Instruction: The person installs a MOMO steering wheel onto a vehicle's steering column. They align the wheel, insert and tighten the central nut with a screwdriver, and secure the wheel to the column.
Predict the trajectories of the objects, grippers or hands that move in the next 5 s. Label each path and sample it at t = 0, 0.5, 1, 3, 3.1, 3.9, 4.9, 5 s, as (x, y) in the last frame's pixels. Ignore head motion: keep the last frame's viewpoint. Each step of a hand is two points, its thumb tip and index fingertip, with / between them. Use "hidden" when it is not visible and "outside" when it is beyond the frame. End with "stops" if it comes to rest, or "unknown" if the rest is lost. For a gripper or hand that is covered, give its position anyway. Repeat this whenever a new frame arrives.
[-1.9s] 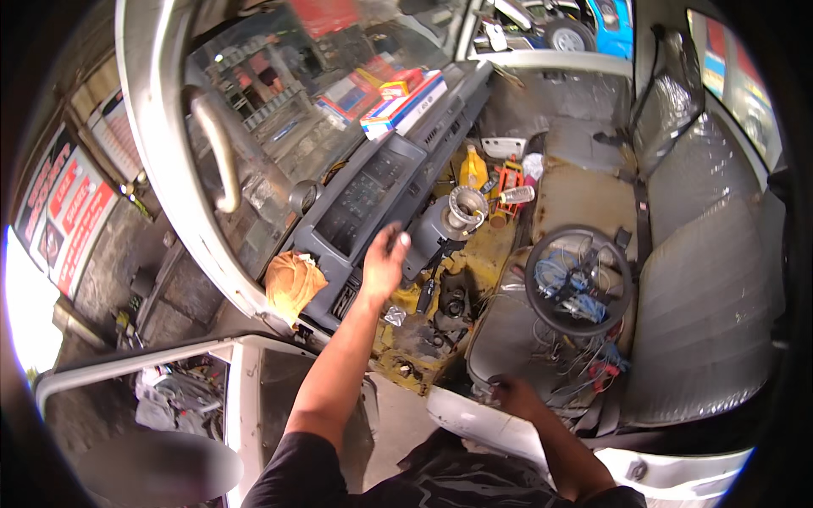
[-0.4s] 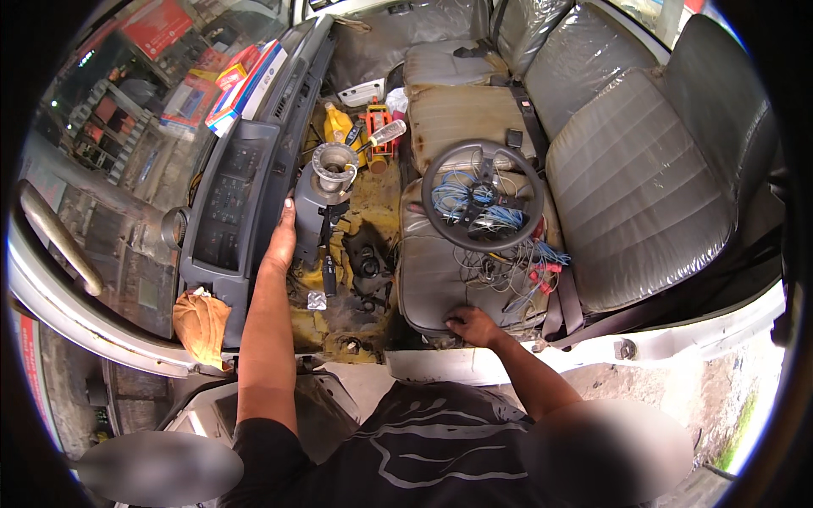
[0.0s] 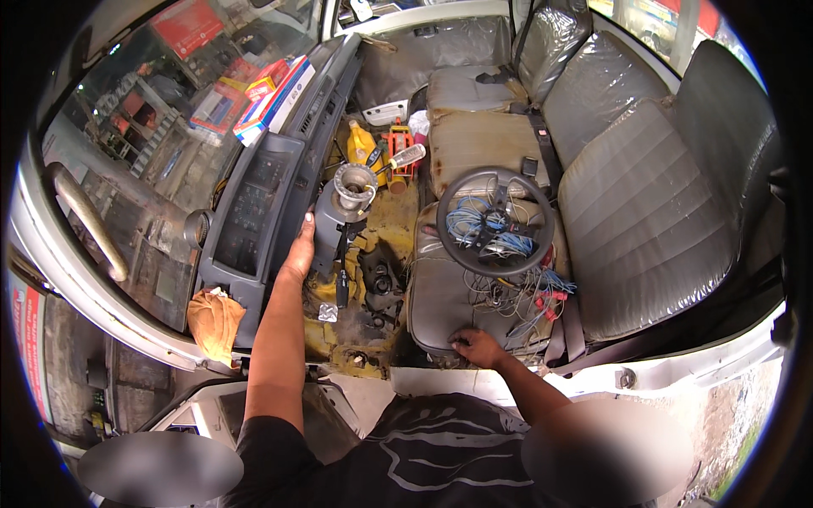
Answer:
left hand: (307, 213)/(310, 212) (312, 213)/(314, 208) (318, 212)/(320, 208) (393, 366)/(389, 353) (394, 365)/(390, 352) (375, 384)/(371, 371) (386, 389)/(382, 375) (387, 391)/(383, 376)
right hand: (453, 347)/(451, 341) (452, 346)/(454, 340) (458, 342)/(459, 337) (523, 248)/(538, 235) (515, 251)/(527, 241) (524, 248)/(527, 246) (516, 247)/(518, 249) (518, 240)/(523, 240)

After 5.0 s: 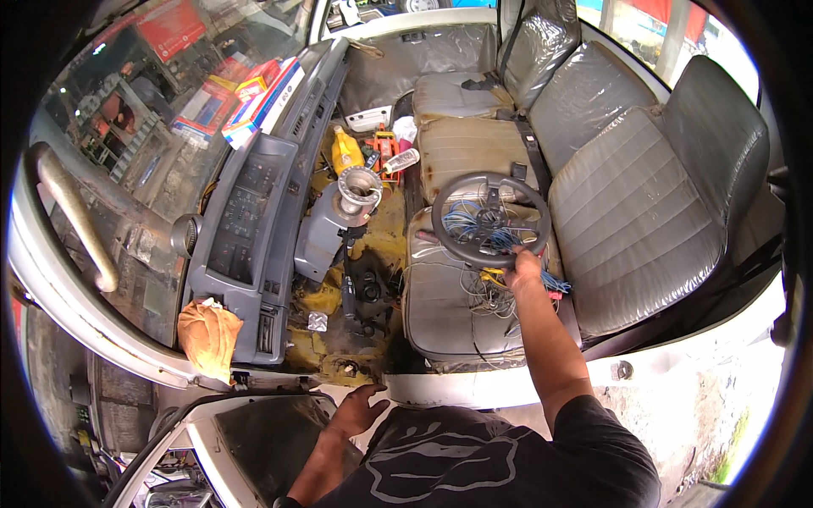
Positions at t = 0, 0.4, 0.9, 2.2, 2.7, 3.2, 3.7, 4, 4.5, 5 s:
three-spoke steering wheel: (490, 220) (510, 198) (382, 198) (363, 208) (358, 190) (357, 192) (349, 198) (353, 201) (354, 199) (349, 203)
left hand: (389, 403)/(383, 388) (341, 359)/(332, 311) (257, 259)/(260, 221) (310, 246)/(301, 236) (292, 191)/(289, 195) (252, 193)/(279, 186) (346, 199)/(336, 169) (351, 205)/(344, 177) (344, 207)/(339, 176) (347, 195)/(351, 177)
right hand: (513, 244)/(517, 244) (555, 266)/(564, 253) (507, 257)/(485, 236) (384, 215)/(376, 207) (382, 164)/(381, 140) (417, 188)/(436, 161) (415, 197)/(436, 166) (423, 202)/(440, 166) (424, 207)/(440, 165) (433, 198)/(452, 164)

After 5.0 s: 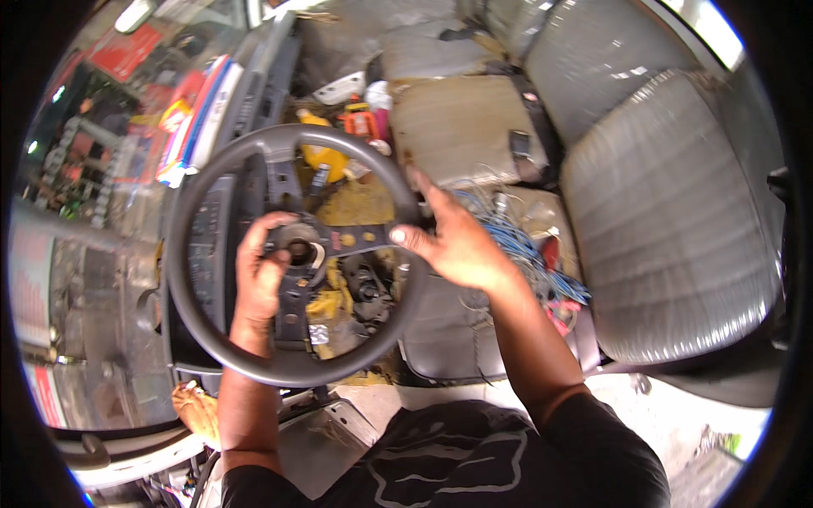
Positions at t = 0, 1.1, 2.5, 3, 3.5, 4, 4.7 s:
three-spoke steering wheel: (299, 253) (302, 245) (303, 245) (304, 242) (313, 238) (314, 240) (341, 229)
round MOMO horn button: hidden hidden hidden hidden (479, 291) (392, 281) (382, 234)
left hand: (287, 255)/(292, 221) (281, 244)/(295, 211) (292, 242)/(302, 208) (294, 245)/(303, 209) (302, 241)/(345, 234) (314, 241)/(343, 227) (351, 233)/(352, 220)
right hand: (403, 230)/(427, 168) (502, 303)/(505, 288) (410, 287)/(421, 278) (352, 299)/(363, 282) (469, 298)/(489, 283) (389, 289)/(386, 267) (370, 203)/(364, 202)

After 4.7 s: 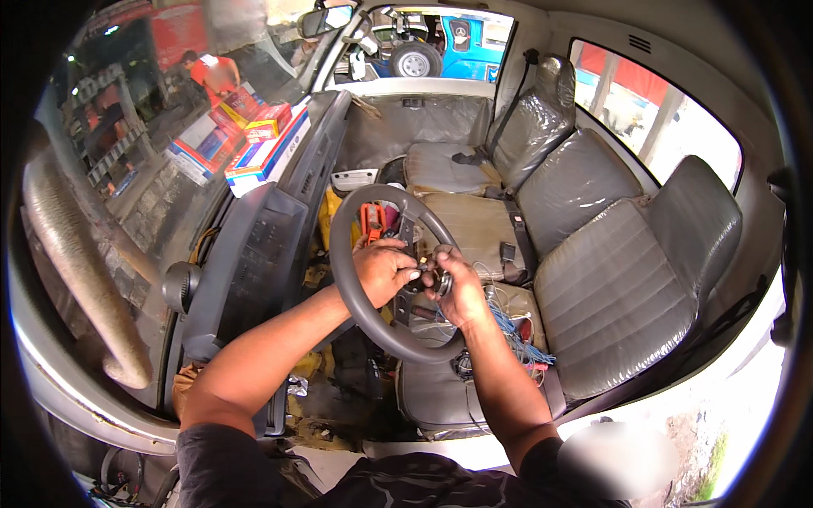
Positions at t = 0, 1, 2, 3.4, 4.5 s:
three-spoke steering wheel: (404, 273) (405, 279) (426, 265) (414, 276) (416, 275)
round MOMO horn button: (438, 281) hidden hidden (444, 261) (439, 263)
left hand: (413, 276)/(412, 269) (411, 276)/(415, 266) (422, 268)/(425, 259) (417, 274)/(424, 264) (417, 275)/(419, 267)
right hand: (438, 257)/(430, 257) (494, 262)/(489, 269) (353, 387)/(361, 388) (451, 252)/(448, 244) (424, 266)/(444, 250)

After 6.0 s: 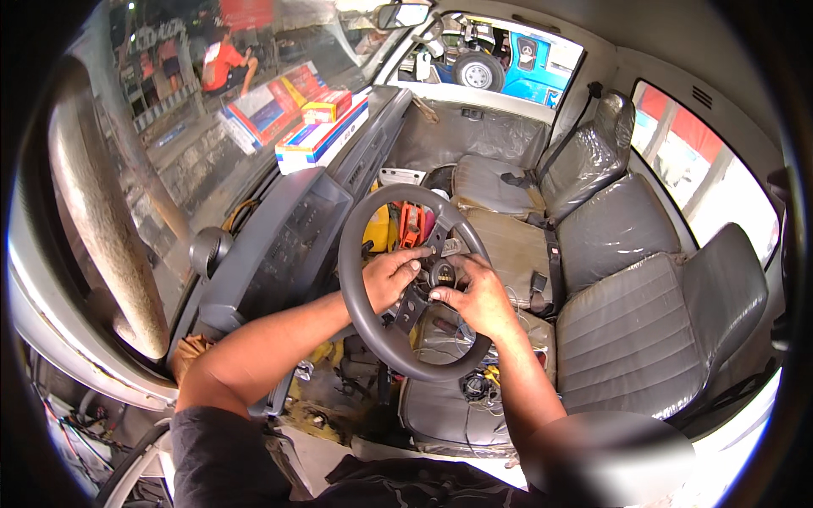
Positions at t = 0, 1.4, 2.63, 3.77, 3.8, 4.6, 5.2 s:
round MOMO horn button: (443, 274) (422, 277) (420, 275) (406, 287) stops
left hand: (418, 265)/(428, 255) (414, 271)/(418, 253) (411, 275)/(416, 259) (402, 292)/(404, 256) (402, 292)/(403, 256) (401, 296)/(406, 251) (404, 311)/(410, 254)
right hand: (434, 294)/(448, 262) (424, 300)/(433, 275) (429, 287)/(431, 262) (420, 307)/(421, 265) stops

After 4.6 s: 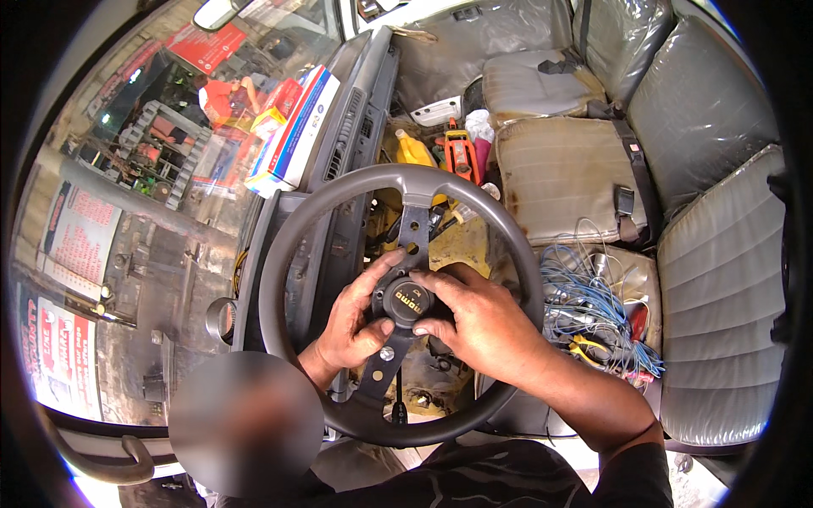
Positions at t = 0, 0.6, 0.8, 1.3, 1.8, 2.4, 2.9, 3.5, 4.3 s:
black retaining ring: hidden hidden hidden hidden hidden hidden hidden (559, 353) (430, 287)
left hand: (391, 327)/(395, 254) (402, 343)/(399, 258) (402, 344)/(398, 262) (398, 336)/(394, 269) (398, 332)/(393, 267) (399, 328)/(397, 265) (399, 325)/(393, 265) (396, 318)/(394, 259) (411, 331)/(399, 262)
right hand: (421, 330)/(419, 276) (426, 331)/(412, 277) (427, 330)/(414, 277) (423, 327)/(429, 281) (418, 329)/(417, 276) (411, 330)/(429, 274) (429, 336)/(420, 300) (545, 382)/(560, 362) (426, 301)/(433, 267)

